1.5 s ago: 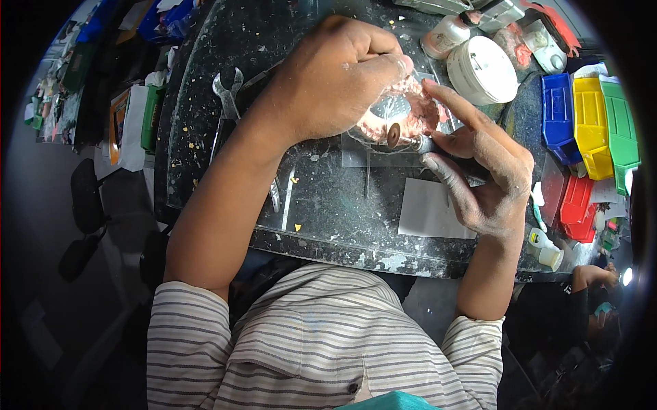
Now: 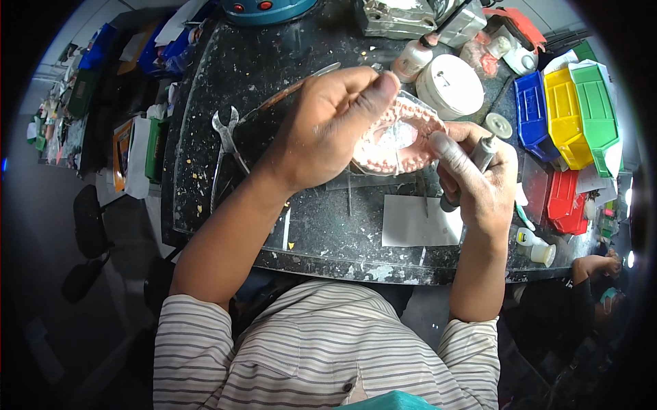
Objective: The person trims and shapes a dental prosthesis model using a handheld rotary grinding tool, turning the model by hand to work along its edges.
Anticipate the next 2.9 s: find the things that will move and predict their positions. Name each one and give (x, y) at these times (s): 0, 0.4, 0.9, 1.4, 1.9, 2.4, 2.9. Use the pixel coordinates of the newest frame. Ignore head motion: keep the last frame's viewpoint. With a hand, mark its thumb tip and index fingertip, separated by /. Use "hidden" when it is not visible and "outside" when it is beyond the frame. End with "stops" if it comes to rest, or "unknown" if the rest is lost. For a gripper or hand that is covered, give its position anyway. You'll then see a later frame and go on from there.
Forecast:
gray handheld rotary grinder: (472, 169) (477, 157) (487, 155) (472, 156) (469, 152) (507, 148) (499, 91)
pink dental arch model with clear plastic: (376, 143) (390, 144) (366, 94) (372, 110) (379, 113) (369, 90) hidden
pink dental arch model with clear plastic: (421, 136) (429, 134) (439, 115) (414, 128) (414, 136) (398, 114) (396, 96)
left hand: (390, 87)/(393, 117) (405, 109)/(401, 126) (376, 81)/(380, 76) (406, 128)/(410, 119) (410, 141)/(414, 134) (393, 113)/(396, 112) (391, 95)/(393, 98)
right hand: (434, 142)/(431, 134) (444, 125)/(429, 129) (457, 122)/(446, 125) (433, 132)/(424, 130) (430, 129)/(419, 134) (523, 125)/(509, 106) (495, 96)/(501, 96)

